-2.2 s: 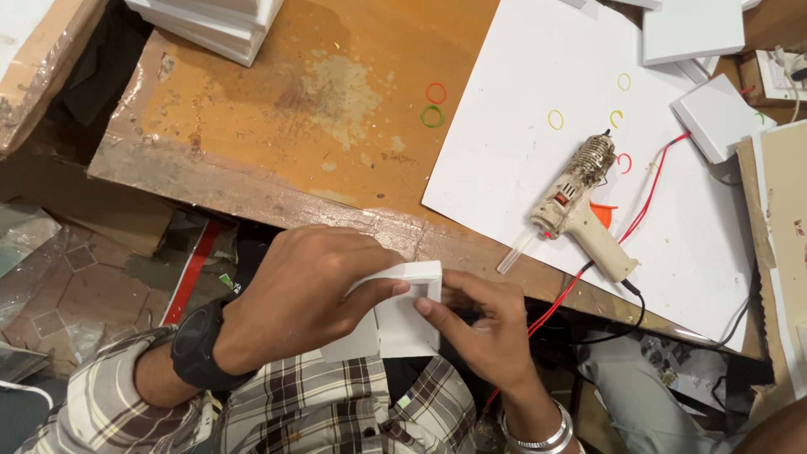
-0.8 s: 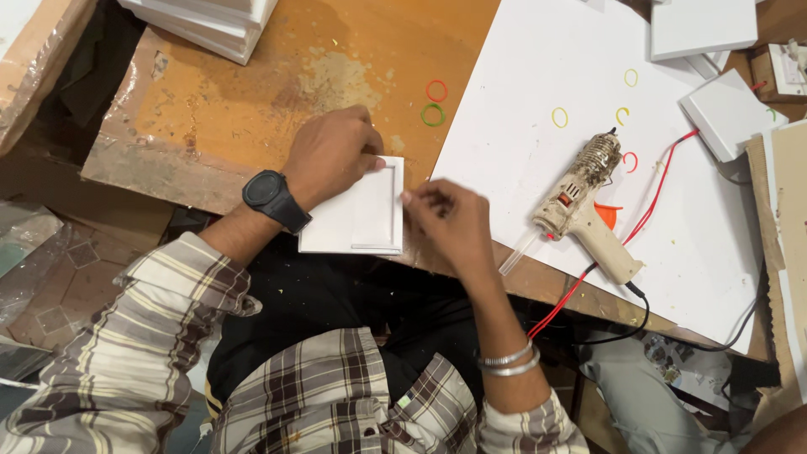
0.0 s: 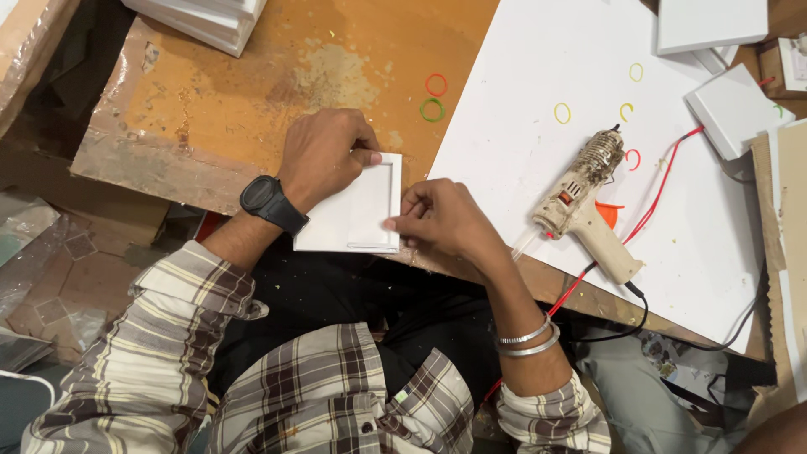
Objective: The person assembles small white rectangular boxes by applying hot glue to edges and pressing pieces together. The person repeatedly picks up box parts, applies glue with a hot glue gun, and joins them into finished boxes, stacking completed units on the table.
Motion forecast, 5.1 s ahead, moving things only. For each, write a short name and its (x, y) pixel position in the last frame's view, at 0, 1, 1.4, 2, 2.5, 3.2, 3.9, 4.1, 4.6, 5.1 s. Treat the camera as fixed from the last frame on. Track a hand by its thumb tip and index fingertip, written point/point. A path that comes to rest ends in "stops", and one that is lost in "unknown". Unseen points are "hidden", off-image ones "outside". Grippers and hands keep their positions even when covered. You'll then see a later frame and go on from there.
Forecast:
white box tray with recess: (348, 203) (351, 220) (367, 255) (369, 271) (373, 272) (334, 177) (339, 173) stops
left hand: (377, 158)/(370, 154) (384, 190)/(385, 172) (396, 276)/(414, 248) (400, 299)/(421, 259) (398, 255)/(400, 227) (353, 134)/(352, 106) (355, 231)/(363, 217) (357, 234)/(363, 217) (350, 239)/(365, 218) (359, 245)/(375, 220)
right hand: (385, 223)/(407, 226) (410, 206)/(421, 172) (431, 283)/(446, 254) (443, 294)/(449, 267) (564, 298)/(548, 304) (445, 245)/(434, 236) (398, 225)/(396, 210) (386, 225)/(382, 211) (399, 219)/(397, 212) (440, 203)/(438, 207)

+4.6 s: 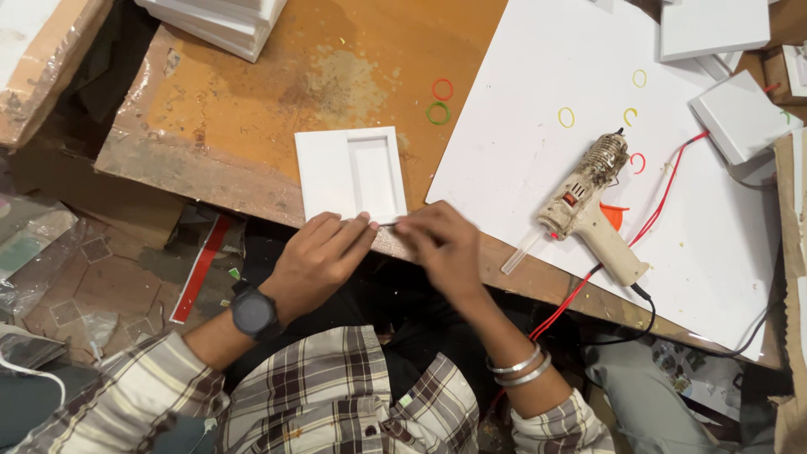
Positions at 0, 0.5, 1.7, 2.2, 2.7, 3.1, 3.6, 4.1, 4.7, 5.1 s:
left hand: (357, 241)/(372, 221) (366, 248)/(382, 223) (384, 206)/(392, 170) (385, 208)/(391, 169) (387, 216)/(390, 157) (389, 223)/(391, 156) (385, 222)/(391, 155) (386, 226)/(380, 117) (390, 220)/(382, 115) (383, 225)/(393, 103)
right hand: (405, 222)/(404, 216) (447, 207)/(445, 211) (390, 192)/(398, 204) (392, 180)/(398, 192) (391, 198)/(399, 212) (393, 214)/(399, 219) (420, 195)/(421, 178) (392, 126)/(398, 136) (395, 147)/(399, 147) (401, 234)/(408, 231)

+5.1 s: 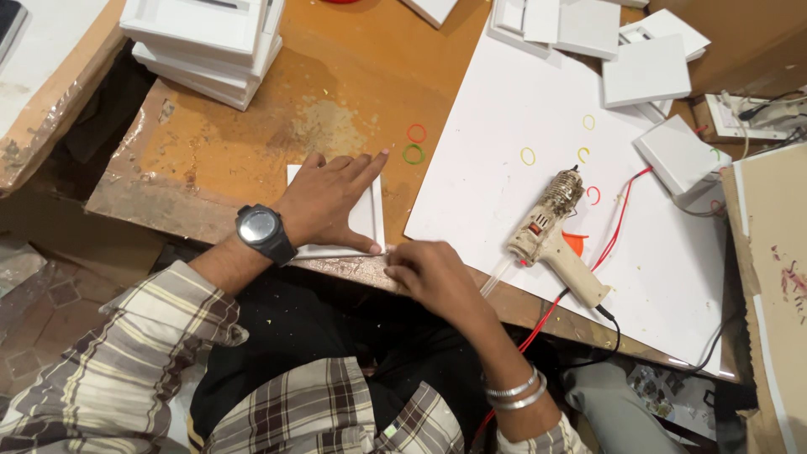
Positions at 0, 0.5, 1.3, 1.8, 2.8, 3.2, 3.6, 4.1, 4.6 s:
white box tray with recess: (335, 211) (335, 213) (334, 212) (329, 209) (328, 218) (328, 220) (340, 223) (347, 227) (349, 228)
beige hot glue gun: (547, 231) (547, 231) (547, 231) (547, 231) (547, 231) (538, 225) (586, 281) (408, 310) (404, 315)
left hand: (372, 259)/(380, 151) (317, 163)/(319, 136) (340, 182)/(350, 163) (341, 180)/(349, 161) (293, 195)/(284, 155) (343, 271)/(351, 216) (376, 230)/(347, 228) (380, 223)/(341, 234) (382, 225)/(341, 234)
right hand: (389, 266)/(396, 264) (417, 244)/(422, 238) (365, 167)/(370, 165) (364, 220)/(371, 221) (542, 273)/(570, 251) (525, 258)/(563, 222) (569, 323)/(571, 287) (399, 339)/(386, 329) (399, 346)/(392, 333)

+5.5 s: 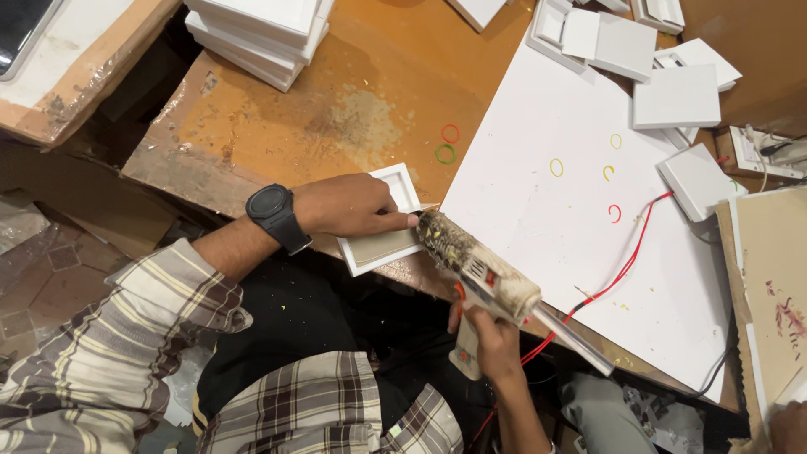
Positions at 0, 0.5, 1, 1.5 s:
beige hot glue gun: (477, 277) (539, 300) (560, 238) (562, 235)
left hand: (413, 223)/(377, 233) (410, 247)/(382, 230) (393, 269)/(391, 217) (370, 301)/(360, 245)
right hand: (471, 306)/(456, 313) (517, 321)/(513, 293) (508, 266)/(543, 233) (381, 290)/(407, 217)

